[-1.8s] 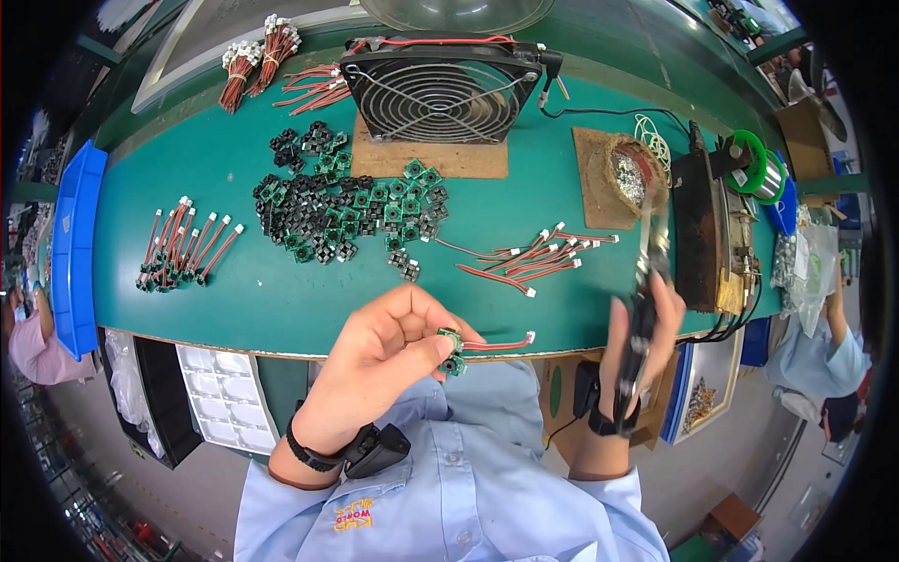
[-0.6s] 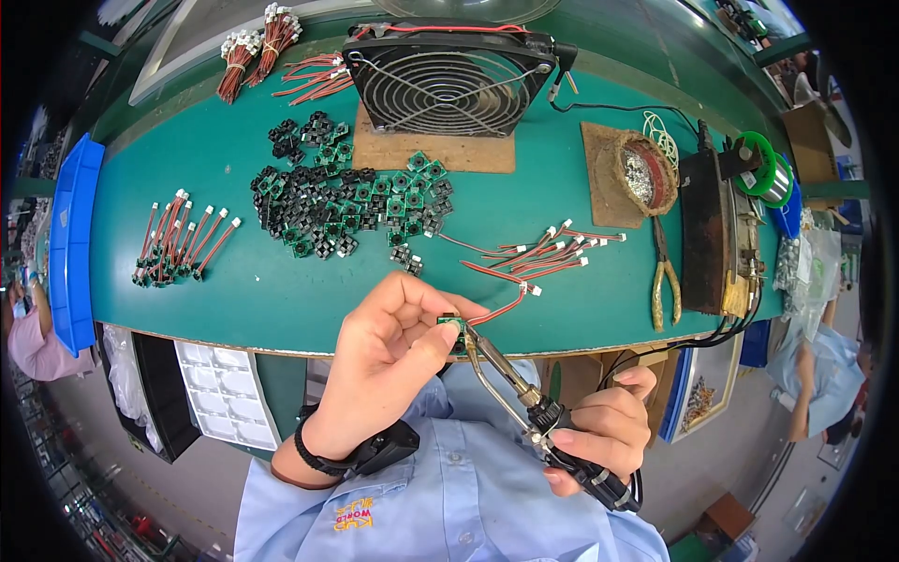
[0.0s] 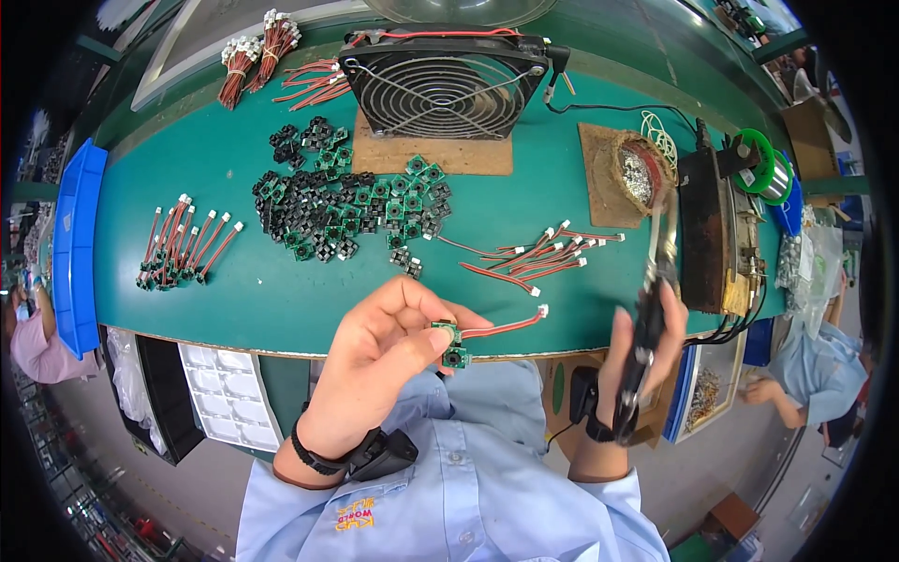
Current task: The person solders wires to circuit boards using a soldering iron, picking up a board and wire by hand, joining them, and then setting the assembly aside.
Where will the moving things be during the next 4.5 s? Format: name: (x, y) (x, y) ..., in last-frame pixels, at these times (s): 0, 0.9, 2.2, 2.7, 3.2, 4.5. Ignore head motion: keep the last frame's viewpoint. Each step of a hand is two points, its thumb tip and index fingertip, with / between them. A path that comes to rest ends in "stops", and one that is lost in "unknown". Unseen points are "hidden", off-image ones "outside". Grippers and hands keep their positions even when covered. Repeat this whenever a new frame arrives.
black soldering iron: (650, 312) (555, 263) (580, 286) (568, 296) (538, 302) (539, 297)
small green circuit board with wire: (449, 344) (370, 353) (450, 359) (466, 362) (450, 359) (453, 355)
red and black wire with white plug: (500, 277) (500, 273) (524, 376) (527, 391) (497, 399) (513, 391)
left hand: (445, 332)/(447, 322) (357, 345)/(366, 334) (448, 374)/(436, 330) (448, 354)/(471, 326) (427, 351)/(459, 324) (437, 348)/(456, 321)
right hand: (620, 330)/(654, 297) (521, 297)/(534, 276) (503, 375)/(573, 323) (497, 388)/(563, 331) (466, 393)/(523, 362) (472, 388)/(529, 358)

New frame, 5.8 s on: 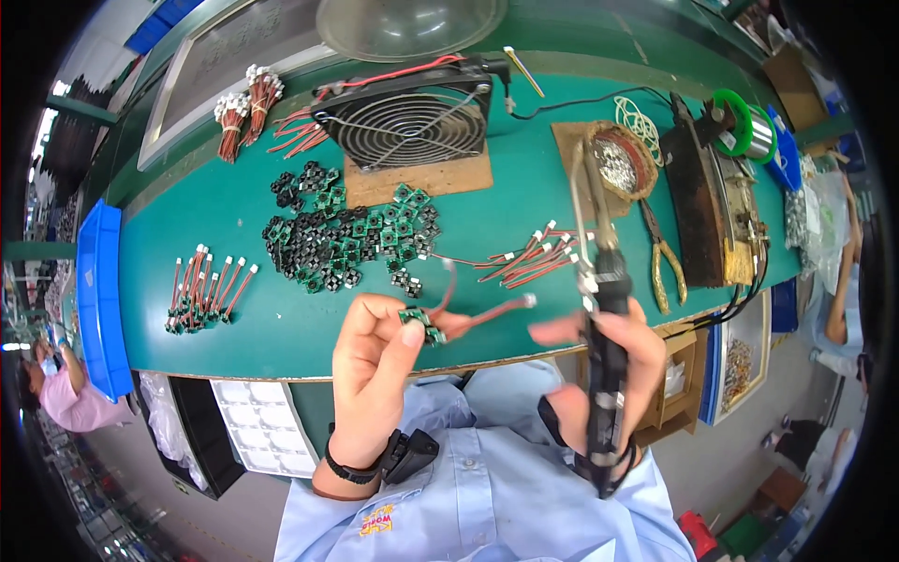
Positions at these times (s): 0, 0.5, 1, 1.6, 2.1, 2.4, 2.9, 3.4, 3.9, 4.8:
black soldering iron: (610, 288) (527, 401) (525, 400) (529, 398) (529, 403) (531, 403) (534, 405) (645, 285) (637, 286) (558, 258)
small green circuit board with wire: (421, 326) (401, 304) (407, 304) (412, 305) (411, 306) (412, 306) (415, 306) (411, 331) (211, 322) hidden
red and black wire with white plug: (449, 288) (408, 267) (414, 268) (420, 269) (419, 268) (418, 267) (417, 265) (447, 292) (214, 283) hidden
left hand: (421, 331)/(420, 319) (401, 308)/(387, 306) (408, 312)/(393, 310) stops
right hand: (520, 397)/(600, 315) (517, 438)/(529, 405) (520, 444)/(533, 397) (523, 443)/(539, 396) (520, 440)/(533, 405) unknown

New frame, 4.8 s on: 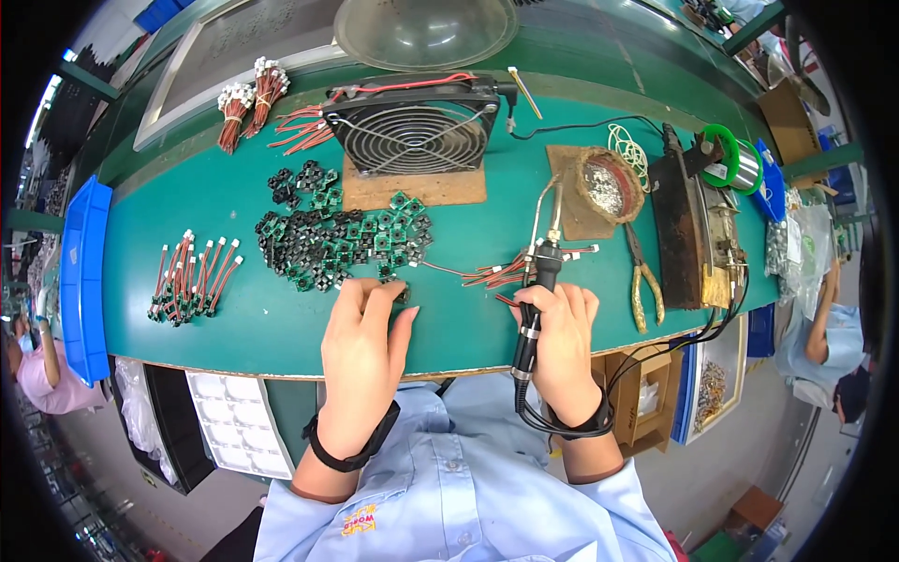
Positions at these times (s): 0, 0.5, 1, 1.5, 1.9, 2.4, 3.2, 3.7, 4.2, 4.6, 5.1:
black soldering iron: (544, 274) (525, 293) (529, 310) (585, 296) (598, 292) (601, 313) (535, 289) (498, 309) stops
small green circuit board: hidden hidden hidden hidden hidden (436, 359) (444, 385) (446, 394) (445, 387) (449, 386) (453, 387)
red and black wire with white plug: (508, 301) (491, 329) (491, 348) hidden hidden hidden (477, 376) (468, 398) (461, 395) (468, 393) (470, 394)
left hand: (402, 314)/(395, 290) (473, 331)/(476, 314) (473, 352)/(480, 345) (444, 318)/(435, 288) (443, 361)/(443, 329) (442, 374)/(442, 346) (433, 379)/(443, 357) (429, 382)/(453, 373) (427, 382)/(452, 369) (429, 379)/(453, 365) (436, 381)/(456, 366)
right hand: (527, 316)/(524, 293) (511, 338)/(505, 315) (504, 362)/(509, 341) (551, 322)/(574, 300) (552, 324)/(587, 302) (560, 341)/(596, 318) (490, 377)/(540, 339) (466, 397)/(504, 362) (459, 396)/(495, 361) (464, 395)/(497, 363) (468, 399)/(497, 359)

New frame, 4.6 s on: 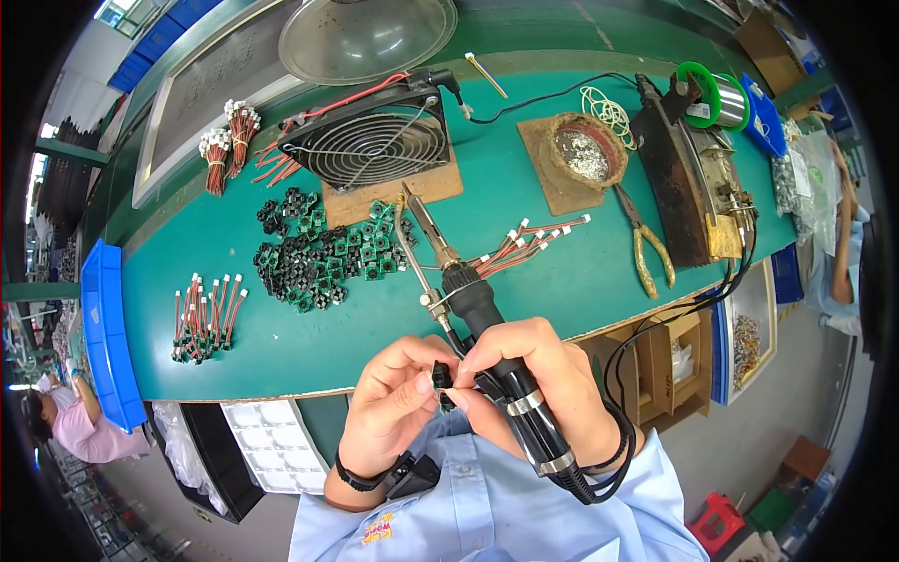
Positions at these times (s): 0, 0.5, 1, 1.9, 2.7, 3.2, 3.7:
black soldering iron: (472, 299) (470, 297) (466, 301) (494, 282) (510, 405) stops
small green circuit board: (442, 385) (447, 386) (445, 389) (439, 397) (397, 335) hidden hidden
red and black wire with white plug: (455, 391) (459, 392) (458, 395) (462, 386) (435, 296) hidden hidden
left hand: (421, 381)/(445, 364) (427, 382)/(448, 364) (427, 386)/(442, 369) (421, 390)/(423, 378) (396, 340)/(380, 335) unknown
right hand: (457, 393)/(476, 357) (462, 396)/(478, 353) (465, 398)/(474, 357) (467, 394)/(488, 335) (507, 439)/(506, 420) (509, 438)/(505, 417) (510, 438)/(509, 414)

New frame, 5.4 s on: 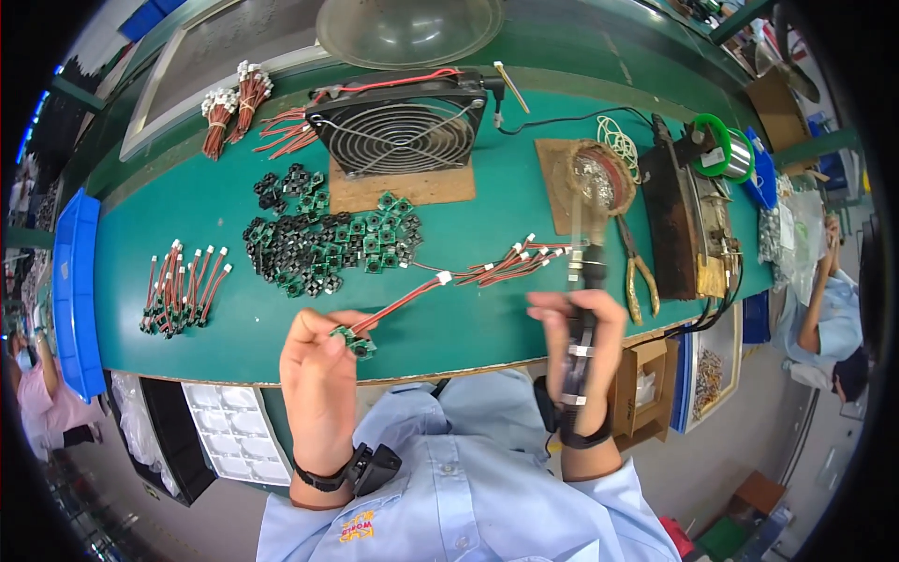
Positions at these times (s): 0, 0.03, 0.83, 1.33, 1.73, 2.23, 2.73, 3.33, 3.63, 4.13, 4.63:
black soldering iron: (587, 281) (572, 279) (495, 298) (551, 285) (514, 309) (562, 326) (553, 330) (625, 313) (562, 338) (533, 290) (509, 306)
small green circuit board: (353, 340) (351, 339) (341, 348) (375, 365) (439, 382) hidden hidden (329, 375) (347, 357) (449, 333) (437, 354)
red and black wire with white plug: (402, 302) (398, 302) (382, 307) (416, 344) hidden hidden hidden (352, 361) (392, 352) (474, 335) (459, 355)
red and black wire with white plug: hidden hidden hidden (508, 313) (471, 367) hidden hidden hidden hidden (473, 359) (458, 381)
left hand: (336, 342)/(334, 339) (334, 342)/(333, 339) (325, 350)/(321, 345) (369, 365)/(363, 350) (444, 386)/(450, 371) (483, 391)/(480, 383) (456, 421)/(447, 411) (329, 388)/(329, 353) (344, 361)/(348, 325) (432, 321)/(460, 311) (414, 349)/(450, 342)
right hand: (544, 315)/(563, 290) (534, 315)/(553, 287) (506, 330)/(493, 321) (519, 334)/(522, 310) (482, 379)/(499, 355) (530, 360)/(549, 345) (507, 380)/(542, 363) (558, 343)/(618, 326) (500, 359)/(573, 324) (475, 361)/(526, 324) (454, 381)/(499, 347)

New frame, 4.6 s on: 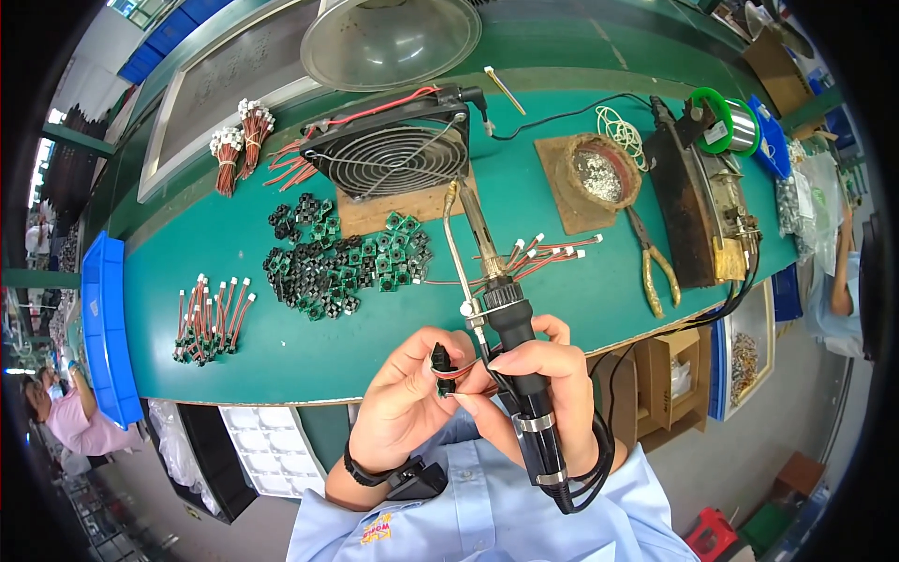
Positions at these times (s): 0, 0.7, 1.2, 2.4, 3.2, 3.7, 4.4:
black soldering iron: (510, 316) (520, 315) hidden (521, 313) (515, 312) (511, 313) (518, 294)
red and black wire with white plug: (465, 395) (479, 394) hidden (481, 391) (478, 395) (479, 396) (486, 382)
left hand: (420, 366)/(458, 356) (435, 361)/(464, 350) (434, 362)/(463, 350) (437, 360)/(465, 346) (442, 366)/(460, 356) stops
right hand: (465, 394)/(500, 360) (468, 395)/(521, 363) unknown

